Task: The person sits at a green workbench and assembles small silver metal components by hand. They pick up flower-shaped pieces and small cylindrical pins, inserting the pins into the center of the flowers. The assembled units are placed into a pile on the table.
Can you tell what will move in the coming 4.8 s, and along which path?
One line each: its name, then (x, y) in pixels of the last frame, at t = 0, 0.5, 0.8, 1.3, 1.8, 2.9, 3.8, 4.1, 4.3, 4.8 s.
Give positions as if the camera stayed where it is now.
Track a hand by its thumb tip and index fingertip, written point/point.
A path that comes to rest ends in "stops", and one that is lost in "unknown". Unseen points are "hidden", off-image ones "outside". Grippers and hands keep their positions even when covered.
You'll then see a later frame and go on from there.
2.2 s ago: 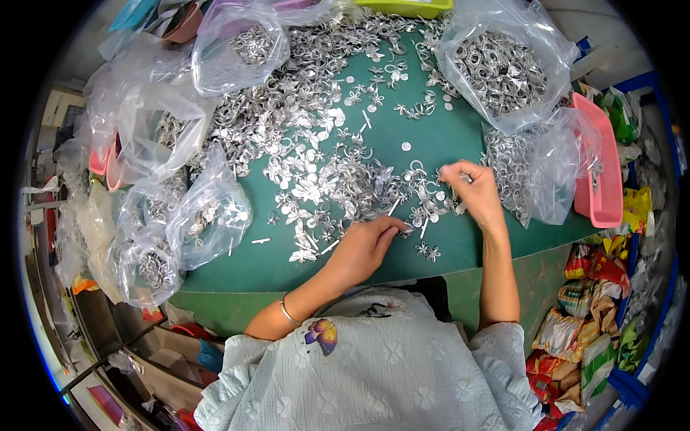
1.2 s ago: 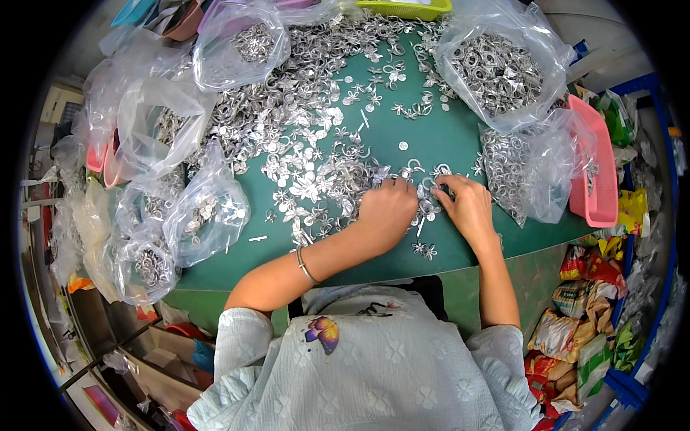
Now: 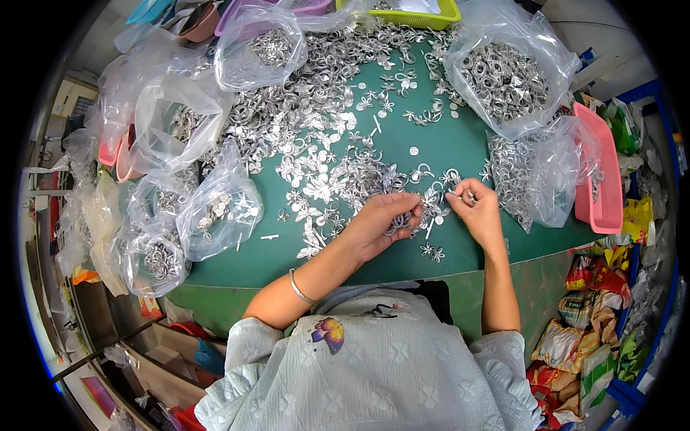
bunch of silver metal rings: (401, 221) (408, 215) (360, 213) (354, 219) (322, 231) (318, 263) (326, 258) (283, 273) (181, 318) hidden
handful of silver flower-shaped pieces: (468, 198) (446, 209) (446, 213) (452, 218) hidden hidden hidden hidden hidden (474, 183)
left hand: (417, 196)/(420, 207) (426, 209)/(432, 206) (367, 180)/(386, 182) (354, 185)/(368, 194) (316, 199)/(322, 202) (316, 230)/(322, 241) (328, 231)/(332, 239) (270, 243)/(279, 253) (164, 307)/(165, 306) (112, 268)/(122, 251)
right hand: (452, 199)/(459, 196) (434, 198)/(423, 198) (459, 191)/(448, 194) (454, 189)/(447, 196) (472, 207)/(464, 212) (428, 216)/(430, 201) (424, 201)/(427, 188) (434, 196)/(441, 192) (443, 185)/(451, 186) (472, 162)/(469, 168)

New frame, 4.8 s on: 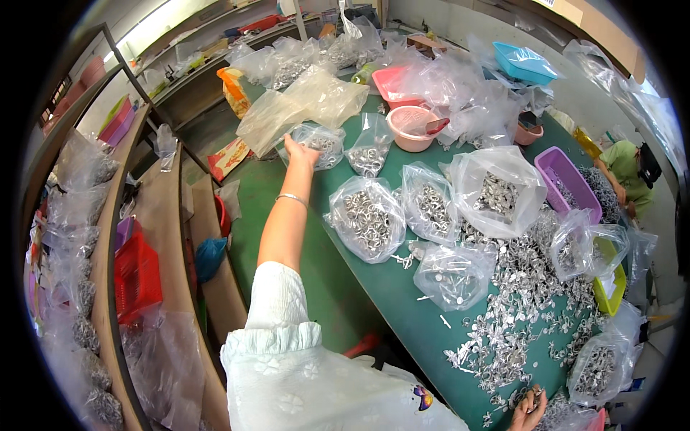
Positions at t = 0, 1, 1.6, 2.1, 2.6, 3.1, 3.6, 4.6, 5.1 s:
handful of silver flower-shaped pieces: (532, 404) (467, 407) (457, 404) (432, 419) (431, 415) (426, 405) (422, 404) stops
left hand: (288, 131)/(305, 137) (483, 390)/(482, 404) (475, 403)/(472, 412) (455, 413)/(451, 425) (446, 403)/(449, 417) (439, 396)/(446, 406) (435, 392)/(441, 404) (435, 385)/(440, 399) (433, 390)/(435, 403)
right hand: (543, 393)/(538, 395) (484, 409)/(495, 403) (518, 407)/(530, 402) (477, 411)/(483, 408) (446, 424)/(463, 414) (439, 415)/(462, 401) (425, 418)/(442, 405) (431, 406)/(453, 389) (458, 380)/(478, 369)

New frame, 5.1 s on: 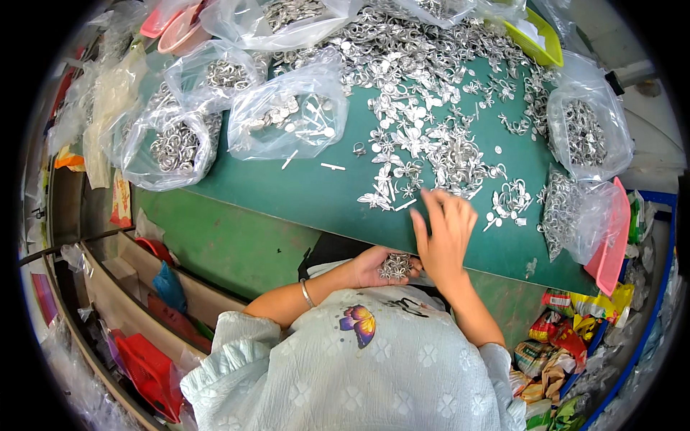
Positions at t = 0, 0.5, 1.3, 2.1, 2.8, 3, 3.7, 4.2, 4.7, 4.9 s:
handful of silver flower-shaped pieces: (396, 266) (394, 268) (378, 251) (379, 229) (374, 209) (371, 214) (388, 221) (405, 232) (407, 233) (414, 224)
left hand: (402, 245)/(416, 257) (408, 247)/(421, 261) (389, 219)/(405, 228) (384, 199)/(402, 204) (377, 181)/(392, 178) (377, 189)/(392, 183) (399, 197)/(408, 200) (414, 197)/(424, 217) (418, 201)/(433, 216) (423, 194)/(441, 201)
right hand: (410, 223)/(425, 196) (417, 193)/(422, 180) (421, 201)/(428, 188) (413, 189)/(415, 180) (388, 167)/(393, 152) (392, 151)/(396, 138) (484, 176)/(491, 165) (479, 175)/(486, 169) (461, 178)/(463, 172) (452, 195)/(454, 190)

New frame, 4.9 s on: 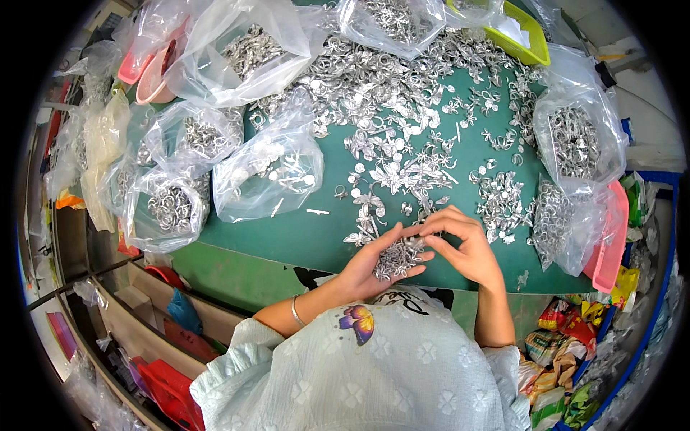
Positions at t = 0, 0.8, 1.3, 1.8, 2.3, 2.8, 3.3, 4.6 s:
handful of silver flower-shaped pieces: (398, 259) (396, 273) (398, 263) (395, 270) (393, 259) (391, 266) (398, 264) (403, 257)
left hand: (404, 230)/(424, 233) (407, 247)/(422, 251) (408, 237)/(423, 239) (400, 235)/(422, 258) (388, 224)/(417, 231) (387, 224)/(409, 256) (398, 231)/(416, 246) (409, 230)/(426, 240)
right hand: (433, 228)/(435, 222) (448, 227)/(449, 211) (434, 247)/(436, 239) (461, 227)/(467, 213) (424, 234)/(426, 222) (444, 175)/(448, 173) (441, 170)/(451, 156) (445, 221)/(445, 210)

